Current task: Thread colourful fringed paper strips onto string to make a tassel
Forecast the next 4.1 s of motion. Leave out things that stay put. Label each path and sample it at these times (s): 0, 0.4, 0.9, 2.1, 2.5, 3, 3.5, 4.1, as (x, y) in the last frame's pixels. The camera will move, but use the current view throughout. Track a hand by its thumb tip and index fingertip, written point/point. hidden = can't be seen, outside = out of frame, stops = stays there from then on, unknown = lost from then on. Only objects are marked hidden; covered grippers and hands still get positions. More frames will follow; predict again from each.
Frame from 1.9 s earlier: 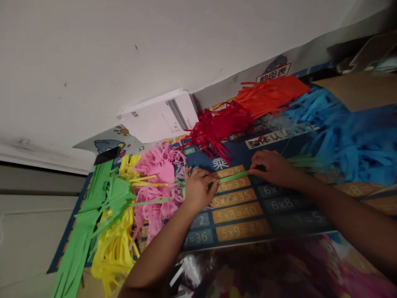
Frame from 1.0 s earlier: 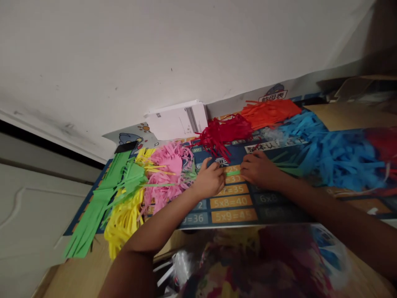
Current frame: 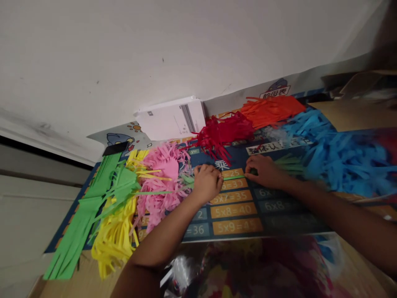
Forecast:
green fringed paper strip: (234, 177) (231, 179) (237, 194) (239, 249) (238, 244) (232, 222) (224, 225) (219, 211)
left hand: (221, 177)/(221, 178) (229, 182)/(230, 182) (229, 192)/(239, 193) (246, 248)/(248, 244) (245, 227)/(251, 225) (243, 218)/(241, 221) (223, 202)/(228, 200) (259, 218)/(262, 220)
right hand: (246, 173)/(246, 173) (236, 177)/(238, 181) unknown

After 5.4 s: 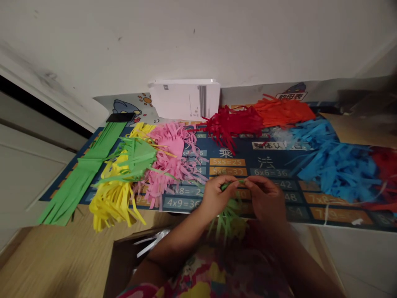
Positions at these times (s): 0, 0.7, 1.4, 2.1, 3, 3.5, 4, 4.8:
green fringed paper strip: (228, 211) (230, 213) (210, 217) (210, 216) (244, 218) (251, 214) (255, 209) (258, 232)
white string: (326, 213) (326, 213) (326, 213) (326, 213) (328, 210) (337, 201) (338, 201) (307, 195)
left hand: (238, 182)/(239, 184) (242, 196)/(239, 191) (211, 210)/(213, 210) (216, 201)/(216, 202) (260, 198)/(263, 198) (268, 199)/(272, 201) (264, 203)/(263, 205) (282, 209)/(271, 210)
right hand: (245, 181)/(248, 179) (241, 191)/(240, 191) (198, 178)/(196, 181) (199, 176)/(200, 176) (269, 196)/(265, 198) (276, 198)/(273, 201) (276, 201)/(269, 203) (307, 191)/(301, 196)

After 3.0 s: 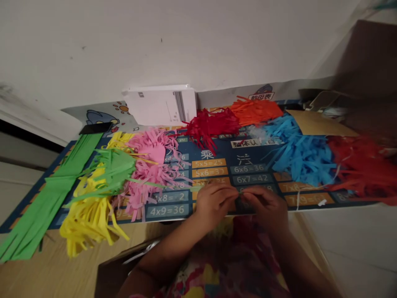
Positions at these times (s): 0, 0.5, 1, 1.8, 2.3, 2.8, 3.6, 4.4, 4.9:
green fringed paper strip: (223, 217) (231, 212) (235, 206) (237, 230) (212, 231) (227, 228) (228, 233) (237, 240) (232, 253)
white string: (299, 197) (309, 187) (310, 187) (288, 188) (290, 208) (265, 195) (232, 196) (312, 216) (273, 259)
left hand: (237, 196)/(239, 195) (244, 196)/(247, 197) (242, 199)/(242, 202) (254, 203)/(246, 206) (222, 217)/(218, 223) (237, 212)/(233, 210) (244, 212)/(233, 208) (238, 222)/(237, 221) (230, 244)/(232, 246)
right hand: (244, 193)/(242, 194) (251, 194)/(249, 196) (251, 197)/(246, 199) (274, 183)/(271, 188) (369, 184)/(370, 201) unknown

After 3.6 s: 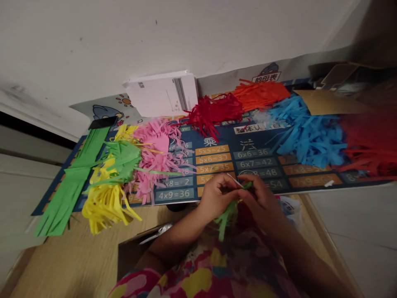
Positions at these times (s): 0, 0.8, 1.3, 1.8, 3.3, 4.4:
green fringed paper strip: (230, 210) (221, 201) (220, 219) (225, 211) hidden (225, 208)
white string: (234, 180) (309, 191) (272, 234) (314, 178) (309, 158) (309, 158)
left hand: (245, 192)/(235, 189) (239, 201)/(238, 200) (233, 223)/(236, 225) (237, 216)/(244, 209) (264, 220)/(273, 214) (367, 143)/(356, 139)

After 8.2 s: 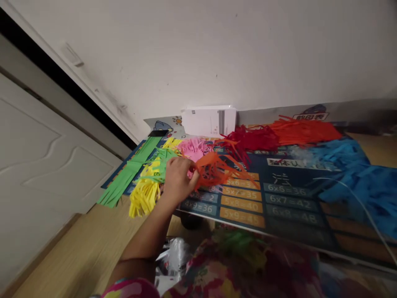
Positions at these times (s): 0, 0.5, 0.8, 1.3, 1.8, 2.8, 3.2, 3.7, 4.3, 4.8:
orange fringed paper strip: (212, 170) (227, 169) (254, 186) (263, 194) (261, 191) (263, 188) stops
left hand: (195, 168)/(195, 170) (217, 176)/(218, 174) (239, 194)/(243, 194) (254, 207)/(257, 207) (248, 185)/(247, 186) (253, 196)/(256, 191) (247, 187)/(252, 184) (249, 178)/(239, 186) (249, 181)/(242, 186) (248, 181)/(250, 179)

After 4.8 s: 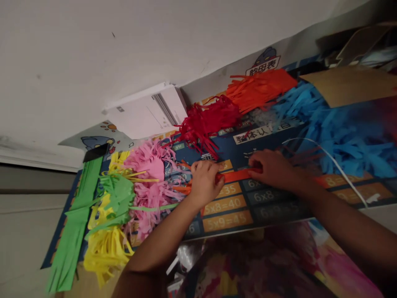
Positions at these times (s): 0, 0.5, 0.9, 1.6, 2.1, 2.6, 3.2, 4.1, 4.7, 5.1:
orange fringed paper strip: (236, 175) (237, 176) (233, 174) (234, 173) (234, 174) (234, 170) (235, 170) (258, 224) (246, 259) (232, 244)
left hand: (222, 176)/(223, 172) (231, 185)/(228, 180) (222, 179)/(224, 179) (221, 174)/(218, 179) (225, 180)/(231, 177) (224, 175)/(224, 175) (222, 173)/(221, 175) (234, 214)/(244, 215) (247, 231)/(253, 230) (235, 212)/(237, 210)
right hand: (249, 170)/(251, 169) (248, 182)/(243, 177) (246, 172)/(246, 173) (246, 168)/(251, 170) (243, 172)/(244, 176) (245, 168)/(248, 170) (247, 165)/(249, 166) (241, 218)/(245, 218) (253, 241)/(253, 220) (254, 195)/(253, 187)

